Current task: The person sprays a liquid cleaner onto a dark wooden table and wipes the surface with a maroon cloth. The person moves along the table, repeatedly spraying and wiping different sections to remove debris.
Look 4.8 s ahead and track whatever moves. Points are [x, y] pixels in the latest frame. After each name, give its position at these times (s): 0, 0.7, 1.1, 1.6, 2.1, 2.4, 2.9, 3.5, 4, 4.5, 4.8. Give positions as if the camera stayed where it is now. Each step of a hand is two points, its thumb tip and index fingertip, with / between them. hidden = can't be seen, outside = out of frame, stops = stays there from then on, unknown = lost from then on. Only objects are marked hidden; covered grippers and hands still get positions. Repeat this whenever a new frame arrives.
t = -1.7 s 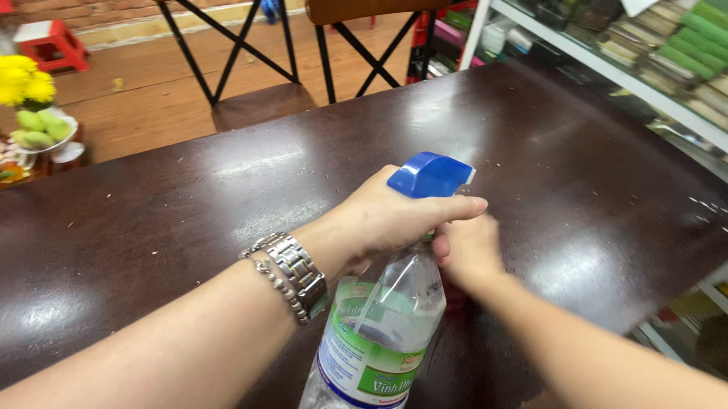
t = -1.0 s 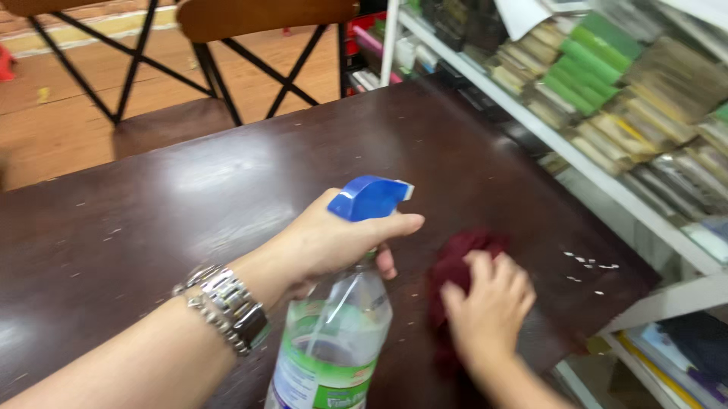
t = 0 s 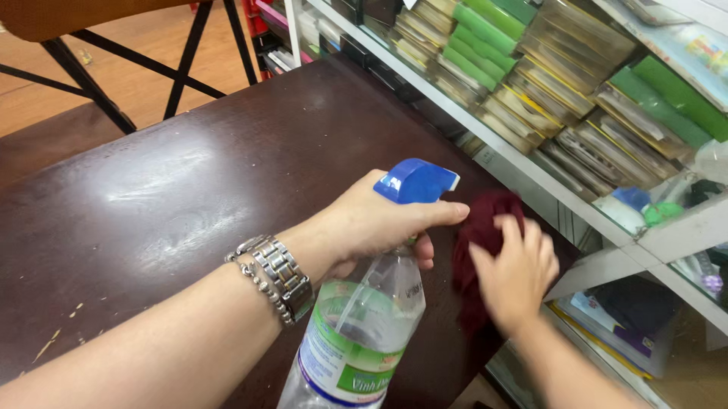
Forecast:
clear spray bottle with blue nozzle: [373, 301] [402, 295] [366, 295] [265, 308] [128, 341] [40, 374] outside outside outside outside outside
maroon cloth: [480, 248] [471, 280] hidden hidden hidden [276, 258] [216, 278] [152, 321] [143, 312] [146, 263] [156, 212]
left hand: [462, 210]/[440, 225] [493, 211]/[474, 226] [450, 214]/[426, 226] [329, 204]/[318, 223] [203, 220]/[196, 243] [122, 243]/[118, 261] [49, 265]/[54, 283] outside outside outside [6, 157]/[20, 181]
right hand: [458, 248]/[482, 221] [451, 246]/[469, 212] [377, 260]/[384, 253] [291, 282]/[297, 256] [224, 300]/[222, 261] [255, 259]/[267, 219] [198, 284]/[204, 242] [150, 346]/[154, 304] [145, 326]/[145, 277] [145, 272]/[138, 231] [98, 183]/[115, 170]

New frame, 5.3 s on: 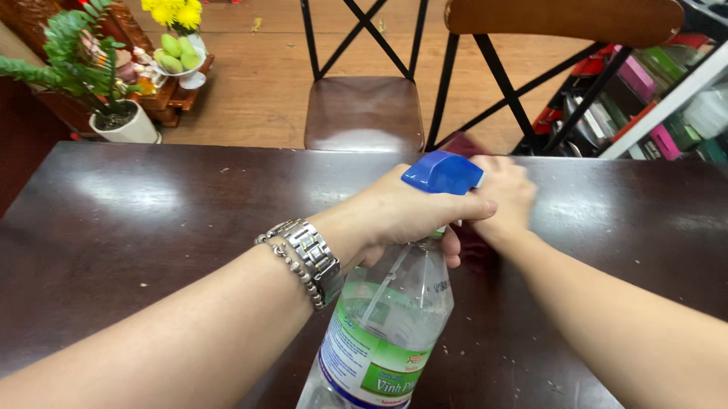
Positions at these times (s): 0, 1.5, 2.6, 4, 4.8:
clear spray bottle with blue nozzle: [395, 295] outside outside outside outside
maroon cloth: [473, 233] [558, 359] [647, 398] [669, 327] outside
left hand: [494, 206]/[473, 223] [677, 356]/[618, 352] outside outside outside
right hand: [458, 198]/[478, 168] [553, 354]/[578, 319] [636, 368]/[666, 346] [662, 337]/[685, 301] outside

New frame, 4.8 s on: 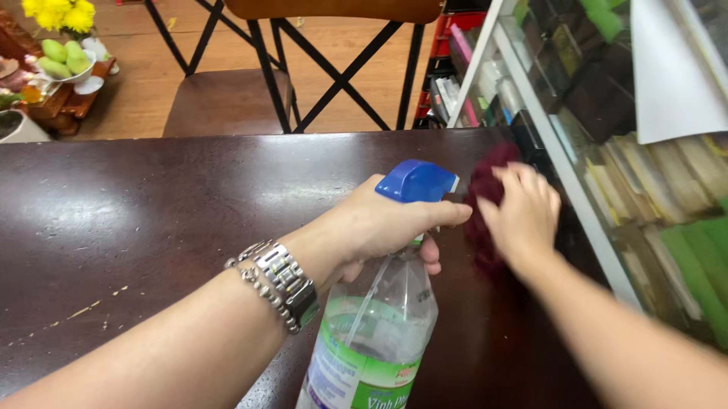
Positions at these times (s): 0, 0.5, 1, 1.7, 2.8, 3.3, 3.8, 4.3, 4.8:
clear spray bottle with blue nozzle: [379, 307] [377, 325] [344, 362] [302, 395] [180, 307] [193, 273] [240, 230] [285, 202] [309, 204]
maroon cloth: [487, 207] [490, 269] [499, 313] outside hidden [353, 253] [388, 210] [393, 175] [412, 162]
left hand: [465, 212]/[440, 233] [478, 241]/[457, 255] [464, 296]/[439, 299] [440, 357]/[423, 352] [259, 217]/[268, 232] [260, 178]/[254, 207] [299, 134]/[297, 167] [336, 102]/[332, 132] [361, 108]/[350, 140]
right hand: [476, 207]/[490, 175] [476, 267]/[497, 234] [487, 304]/[519, 277] [458, 408]/[500, 383] [298, 269]/[312, 238] [296, 238]/[295, 210] [335, 205]/[337, 171] [339, 177]/[338, 152] [361, 155]/[366, 131]

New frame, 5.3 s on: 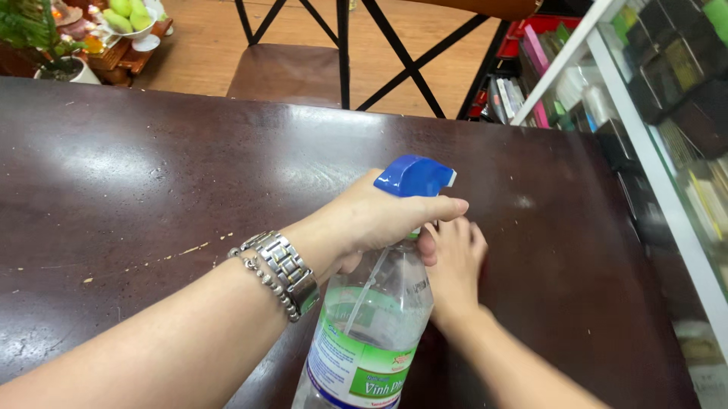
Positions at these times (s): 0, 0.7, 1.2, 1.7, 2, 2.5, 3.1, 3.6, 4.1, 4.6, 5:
clear spray bottle with blue nozzle: [377, 298] [306, 321] [219, 311] [161, 292] [153, 274] [171, 249] [202, 223] [207, 224] [212, 244] [202, 276] [172, 297]
maroon cloth: [456, 237] [424, 285] [338, 303] [307, 243] [303, 219] [324, 223] [299, 104] [353, 174] [333, 244] [309, 332] [269, 332]
left hand: [468, 204]/[446, 223] [404, 230]/[391, 246] [313, 214]/[303, 236] [236, 186]/[243, 200] [214, 167]/[223, 186] [231, 146]/[228, 179] [264, 129]/[268, 141] [269, 136]/[271, 156] [287, 158]/[279, 183] [278, 183]/[279, 201] [255, 205]/[255, 221]
right hand: [420, 248]/[424, 225] [414, 276]/[423, 243] [328, 285]/[333, 252] [288, 228]/[291, 205] [242, 234]/[246, 205] [265, 212]/[267, 185] [291, 149]/[303, 113] [302, 177]/[312, 153] [268, 223]/[278, 194] [284, 260]/[294, 231] [217, 303]/[234, 257]

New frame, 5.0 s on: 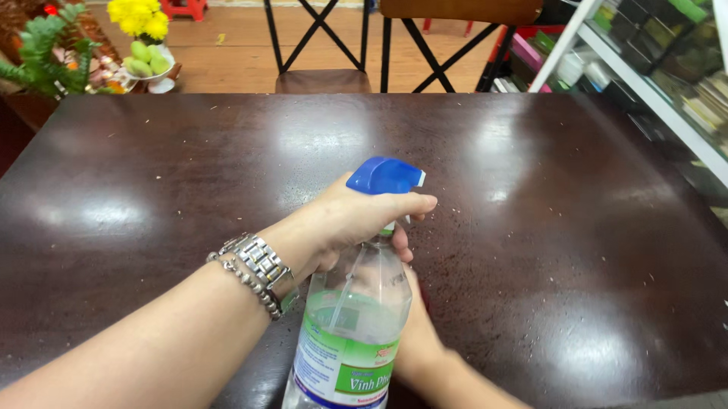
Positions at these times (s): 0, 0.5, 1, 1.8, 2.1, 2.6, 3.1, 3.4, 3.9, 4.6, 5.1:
clear spray bottle with blue nozzle: [358, 298] [269, 319] [195, 312] [181, 304] [172, 302] [156, 282] [219, 240] [236, 227] [228, 236] [164, 258] [115, 280]
maroon cloth: [394, 334] [347, 341] [299, 349] [311, 290] [307, 290] [308, 251] [329, 198] [342, 196] [366, 236] [290, 285] [239, 333]
left hand: [431, 203]/[418, 220] [354, 231]/[343, 251] [275, 222]/[279, 235] [252, 212]/[252, 226] [244, 208]/[239, 230] [223, 189]/[226, 205] [271, 150]/[269, 166] [283, 140]/[284, 161] [284, 154]/[284, 173] [241, 185]/[244, 201] [197, 204]/[196, 221]
right hand: [354, 310]/[364, 264] [306, 294]/[318, 270] [277, 286]/[281, 261] [296, 306]/[308, 269] [288, 247]/[299, 230] [291, 223]/[300, 210] [317, 172]/[329, 155] [290, 192]/[294, 169] [314, 213]/[323, 197] [283, 240]/[297, 213] [230, 264]/[244, 242]

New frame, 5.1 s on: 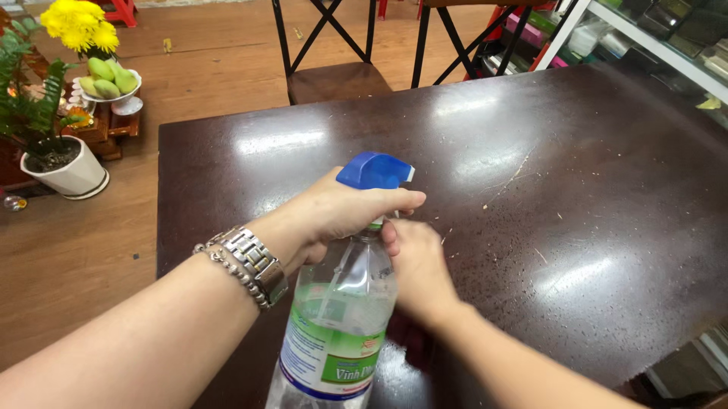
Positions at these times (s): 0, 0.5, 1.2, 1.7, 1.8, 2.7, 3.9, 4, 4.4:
clear spray bottle with blue nozzle: [344, 292] [346, 311] [308, 316] [218, 338] [213, 340] [250, 353] [186, 190] [188, 184] [224, 191]
maroon cloth: [411, 329] [410, 323] [426, 291] [367, 309] [341, 340] [397, 325] [342, 232] [344, 244] [337, 229]
left hand: [422, 202]/[408, 221] [422, 215]/[404, 235] [383, 225]/[370, 235] [321, 253]/[307, 269] [312, 258]/[294, 274] [354, 276]/[339, 287] [267, 150]/[257, 162] [263, 145]/[252, 155] [302, 145]/[297, 158]
right hand: [377, 265]/[385, 241] [373, 267]/[375, 237] [408, 294]/[418, 254] [356, 301]/[373, 264] [334, 347]/[350, 308] [392, 313]/[401, 283] [339, 216]/[362, 197] [338, 231]/[364, 212] [337, 189]/[350, 179]

